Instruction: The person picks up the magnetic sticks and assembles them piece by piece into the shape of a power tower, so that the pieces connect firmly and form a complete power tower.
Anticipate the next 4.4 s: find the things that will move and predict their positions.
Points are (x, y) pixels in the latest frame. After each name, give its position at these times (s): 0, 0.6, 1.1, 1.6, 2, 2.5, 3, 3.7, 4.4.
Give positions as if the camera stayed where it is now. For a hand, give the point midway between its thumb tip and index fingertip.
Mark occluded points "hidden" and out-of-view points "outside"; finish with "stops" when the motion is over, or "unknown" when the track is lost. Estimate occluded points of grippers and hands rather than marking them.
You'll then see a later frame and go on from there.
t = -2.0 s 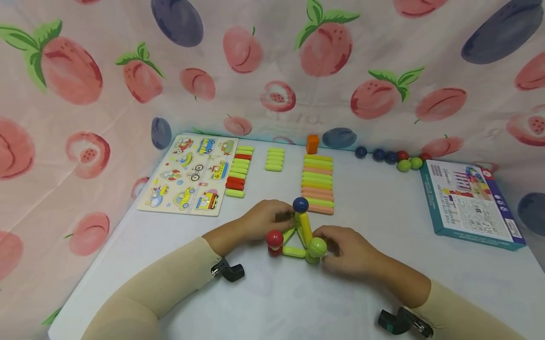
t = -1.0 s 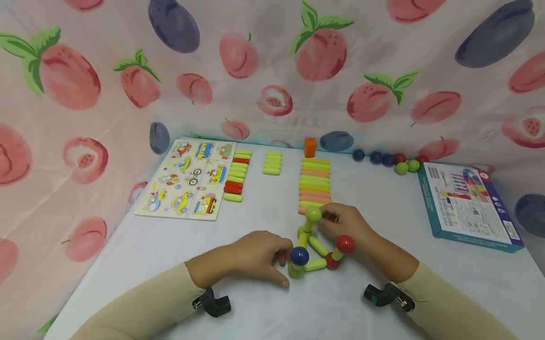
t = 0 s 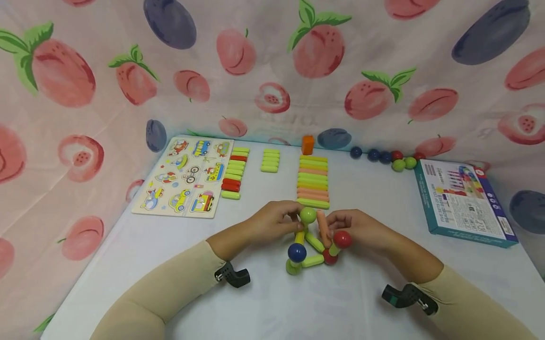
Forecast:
magnetic stick and ball tower: (313, 246) (311, 247) (311, 246) (310, 245) (311, 245) (310, 246) (310, 246) (311, 247) (308, 227)
long pink magnetic stick: (324, 229) (318, 237) (312, 235) (303, 236) (303, 236) (304, 235) (304, 237) (305, 236) (296, 223)
long lime magnetic stick: (313, 203) (313, 203) (313, 203) (313, 203) (314, 202) (331, 223) (326, 236) (323, 240) (310, 211)
left hand: (307, 223) (306, 223) (292, 233) (287, 252) (309, 214) (315, 221) (317, 222) (314, 226) (293, 214)
right hand: (324, 231) (323, 238) (326, 249) (319, 220) (321, 212) (337, 229) (329, 248) (328, 265) (327, 227)

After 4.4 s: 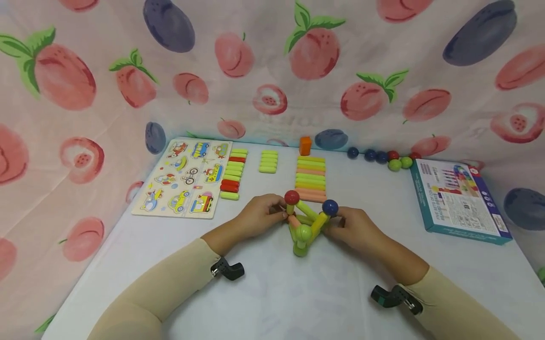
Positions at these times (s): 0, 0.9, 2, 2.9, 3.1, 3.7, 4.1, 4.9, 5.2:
long pink magnetic stick: (294, 222) (289, 228) (289, 228) (314, 231) stops
long lime magnetic stick: (307, 211) (300, 215) (300, 215) (288, 232) stops
short lime magnetic stick: (267, 171) (273, 178) (303, 205) (292, 223) stops
short lime magnetic stick: (268, 166) (268, 166) (268, 166) (268, 166) (268, 166) (271, 168) (269, 171) (310, 209) (306, 207)
left hand: (291, 214) (276, 179) (292, 198) (296, 258) (288, 254) (267, 166) (267, 171) (305, 207) (303, 198)

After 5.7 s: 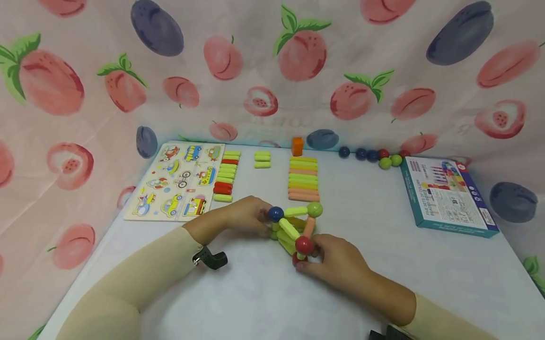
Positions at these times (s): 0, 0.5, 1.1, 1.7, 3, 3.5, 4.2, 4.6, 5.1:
long pink magnetic stick: (308, 229) (300, 221) (299, 220) (299, 220) (297, 226) (295, 215) hidden hidden hidden
short lime magnetic stick: (289, 229) (312, 230) (311, 230) (311, 230) (312, 227) (311, 210) stops
short lime magnetic stick: (295, 212) (291, 228) (290, 227) (290, 227) (293, 233) (299, 223) stops
short lime magnetic stick: (262, 164) (262, 164) (265, 165) (308, 197) (296, 214) (291, 206) stops
short lime magnetic stick: (262, 158) (262, 158) (262, 158) (262, 158) (262, 158) (262, 158) (264, 163) (301, 170) (304, 178)
left hand: (277, 230) (289, 261) (264, 167) (303, 199) (281, 237) (277, 226) (264, 162) (301, 170) (305, 182)
right hand: (302, 260) (319, 228) (317, 228) (317, 227) (308, 261) (319, 245) stops

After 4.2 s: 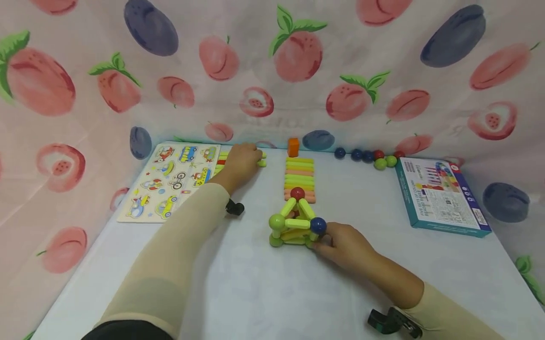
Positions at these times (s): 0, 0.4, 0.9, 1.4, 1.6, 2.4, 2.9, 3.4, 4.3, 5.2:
magnetic stick and ball tower: (295, 222) (296, 222) (296, 222) (297, 232) (301, 235) stops
long pink magnetic stick: hidden hidden hidden (288, 239) (297, 244) (301, 247) stops
short lime magnetic stick: (307, 210) (307, 210) (307, 210) (297, 211) (296, 217) (297, 219) (297, 219) (297, 219) (304, 233) (299, 237)
short lime magnetic stick: (297, 224) (297, 224) (297, 224) (312, 225) (315, 223) (317, 222) (317, 222) (317, 222) (299, 215) (292, 218)
short lime magnetic stick: (288, 208) (288, 208) (288, 208) (292, 228) (301, 236) (305, 237) (305, 237) (305, 237) (318, 221) (312, 223)
short lime magnetic stick: (261, 163) (297, 171) (301, 179) (277, 203) (278, 218) (282, 223) (282, 223) (282, 223) (331, 233) (327, 235)
short lime magnetic stick: (262, 155) (262, 155) (262, 155) (262, 155) (262, 155) (261, 158) (314, 192) (314, 193) (283, 215) (277, 220)
left hand: (261, 162) (297, 171) (301, 183) (281, 215) (283, 229) (262, 158) (314, 192) (315, 192) (290, 227) (226, 204)
right hand: (315, 243) (314, 241) (315, 243) (314, 221) (308, 221) (326, 245) (318, 255) (318, 252) (310, 226) (321, 258)

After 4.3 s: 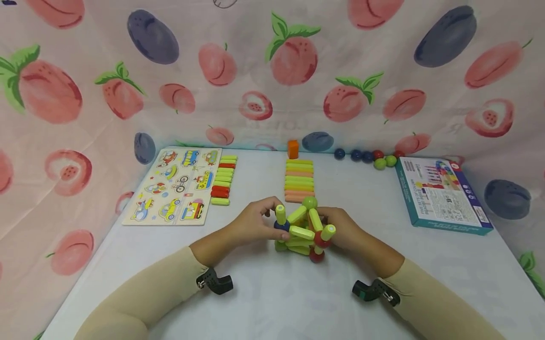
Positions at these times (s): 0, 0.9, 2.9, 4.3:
short lime magnetic stick: (220, 201) (223, 205) (303, 193) (304, 195)
green magnetic ball: (379, 163) (379, 163) (376, 166) (307, 181)
left hand: (288, 227) (227, 205) (303, 203) (301, 201)
right hand: (310, 226) (320, 257) (373, 166) (326, 208)

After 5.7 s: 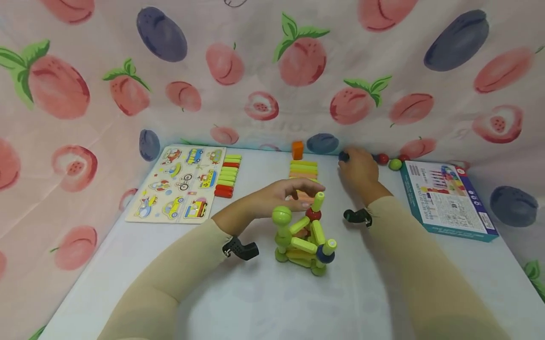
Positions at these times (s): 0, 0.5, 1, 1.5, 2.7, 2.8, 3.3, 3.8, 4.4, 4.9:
short lime magnetic stick: (318, 233) (318, 232) (318, 232) (318, 232) (296, 227) stops
short lime magnetic stick: (304, 246) (303, 245) (303, 245) (303, 245) (316, 228) stops
short lime magnetic stick: (299, 226) (299, 226) (299, 226) (299, 226) (307, 245) stops
short lime magnetic stick: (318, 201) (316, 201) (317, 202) (317, 204) (285, 239) stops
short lime magnetic stick: (329, 247) (329, 247) (329, 247) (329, 247) (307, 201) stops
short lime magnetic stick: (283, 230) (283, 229) (283, 229) (283, 229) (333, 238) stops
green magnetic ball: (282, 215) (282, 215) (282, 215) (282, 215) (342, 228) stops
dark blue magnetic ball: (344, 157) (343, 157) (324, 177) (321, 190) (286, 226) stops
dark blue magnetic ball: (360, 158) (360, 158) (360, 158) (360, 158) (360, 158) (360, 158) (357, 158) (335, 147) (309, 188) (310, 187)
left hand: (316, 198) (319, 206) (318, 206) (317, 210) (278, 236) (275, 221) (311, 203) (309, 203) (307, 203) (303, 207)
right hand: (344, 158) (345, 157) (323, 173) (340, 204) (310, 192) (324, 177) (359, 157) (335, 150) (319, 182) (310, 205)

